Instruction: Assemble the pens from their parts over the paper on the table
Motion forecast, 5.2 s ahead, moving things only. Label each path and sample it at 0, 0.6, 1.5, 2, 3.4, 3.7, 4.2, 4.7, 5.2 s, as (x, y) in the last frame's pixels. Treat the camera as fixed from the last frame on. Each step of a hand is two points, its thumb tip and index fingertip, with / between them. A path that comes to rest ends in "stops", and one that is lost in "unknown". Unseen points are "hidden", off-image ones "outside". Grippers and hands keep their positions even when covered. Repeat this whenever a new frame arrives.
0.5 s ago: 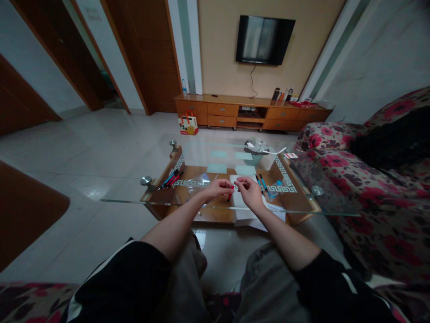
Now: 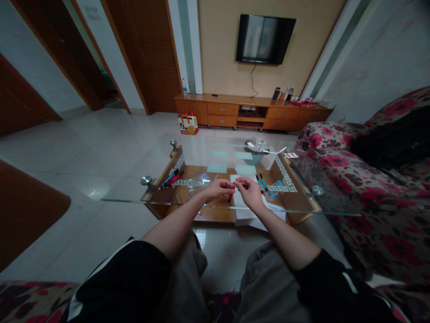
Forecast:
right hand: (237, 182)/(236, 182) (237, 183)/(234, 184) (256, 177)/(253, 176) (252, 187)/(249, 183) (252, 192)/(246, 183) (255, 194)/(250, 186) (252, 194)/(249, 188) (252, 193)/(251, 188) (248, 186)/(249, 182)

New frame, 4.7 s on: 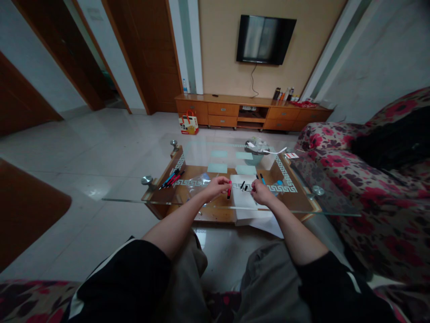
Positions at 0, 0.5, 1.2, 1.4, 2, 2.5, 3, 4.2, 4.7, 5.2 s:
red pen barrel: (229, 191) (227, 191) (225, 183) (225, 184) (229, 186) (230, 189) (231, 188) stops
thin pen refill: (251, 189) (250, 182) (254, 176) (252, 176) (245, 181) (239, 184) (238, 185) hidden hidden hidden
left hand: (233, 186)/(230, 185) (233, 186)/(229, 184) (233, 185)/(230, 184) (233, 186)/(231, 185) (236, 191)/(234, 188) (236, 195)/(236, 189) (239, 192)/(237, 192) (236, 186)/(235, 189) stops
right hand: (252, 193)/(252, 188) (249, 186)/(250, 182) (251, 176)/(256, 172) (250, 176)/(254, 173) (243, 182)/(246, 178) (241, 184)/(243, 181) (239, 185)/(242, 182) (251, 193)/(250, 192) (252, 193)/(252, 195) (253, 181)/(251, 178)

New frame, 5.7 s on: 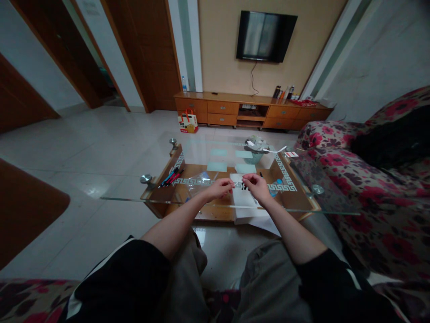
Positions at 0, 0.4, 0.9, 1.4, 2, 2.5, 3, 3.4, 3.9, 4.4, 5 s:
right hand: (243, 179)/(244, 179) (242, 180)/(243, 179) (240, 183)/(241, 181) (238, 185)/(239, 182) (238, 186)/(239, 179) (251, 181)/(249, 178) (255, 190)/(244, 180) (252, 189)/(245, 181) (252, 188)/(246, 182) (251, 188)/(247, 183) (251, 187)/(249, 186)

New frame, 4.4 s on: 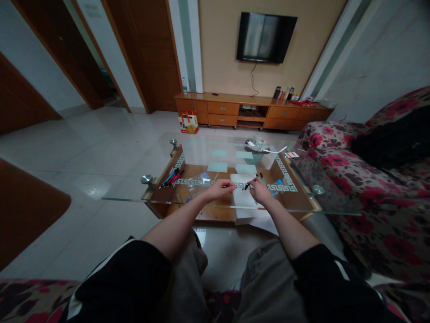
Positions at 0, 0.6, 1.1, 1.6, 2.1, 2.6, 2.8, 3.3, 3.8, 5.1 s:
black pen grip section: (249, 183) (250, 186) (253, 178) (244, 178) (242, 180) (242, 180) (242, 180) (238, 184) (238, 185) (238, 189)
right hand: (252, 188)/(248, 184) (251, 188)/(249, 186) (253, 180)/(251, 178) (245, 180)/(242, 179) (245, 181)/(240, 180) (245, 181)/(240, 180) (244, 182)/(239, 181) (239, 185)/(238, 180) (238, 186)/(237, 181) (238, 185)/(236, 187)

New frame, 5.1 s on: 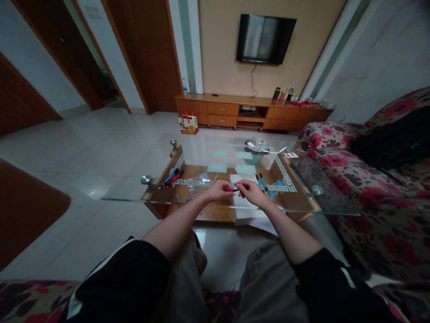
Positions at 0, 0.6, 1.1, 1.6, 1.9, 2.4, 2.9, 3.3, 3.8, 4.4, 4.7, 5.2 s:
black pen grip section: (237, 189) (236, 190) (236, 191) (236, 191) (236, 190) (236, 191) (236, 190) (237, 186) (238, 180) stops
left hand: (236, 195)/(233, 193) (236, 196)/(233, 193) (236, 197)/(232, 195) (236, 197)/(232, 195) (235, 197)/(232, 195) (236, 197)/(232, 196) (236, 195)/(231, 195) (237, 193)/(232, 194) (236, 189)/(233, 191) stops
right hand: (237, 186)/(236, 187) (239, 186)/(236, 184) (239, 186)/(235, 184) (239, 187)/(235, 184) (240, 189)/(235, 183) (238, 188)/(235, 183) (238, 187)/(235, 182) (235, 188)/(235, 187) (243, 179)/(243, 183) (250, 188)/(246, 181) (248, 188)/(246, 185) (249, 178)/(247, 176)

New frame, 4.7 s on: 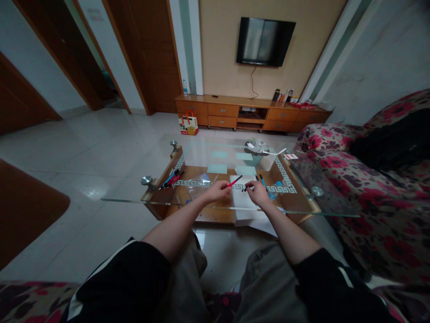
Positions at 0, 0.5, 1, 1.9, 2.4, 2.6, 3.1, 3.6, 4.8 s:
short black pen cap: (247, 188) (245, 180) (246, 180) (248, 178) (246, 180) (245, 180) (244, 181) (241, 176) (240, 175)
right hand: (248, 189)/(246, 186) (249, 180)/(247, 177) (250, 179)/(248, 177) (253, 177)/(250, 175) (250, 179)/(247, 176) (249, 179)/(246, 177) (246, 180)/(245, 177) (244, 182)/(247, 174) (245, 183)/(243, 177)

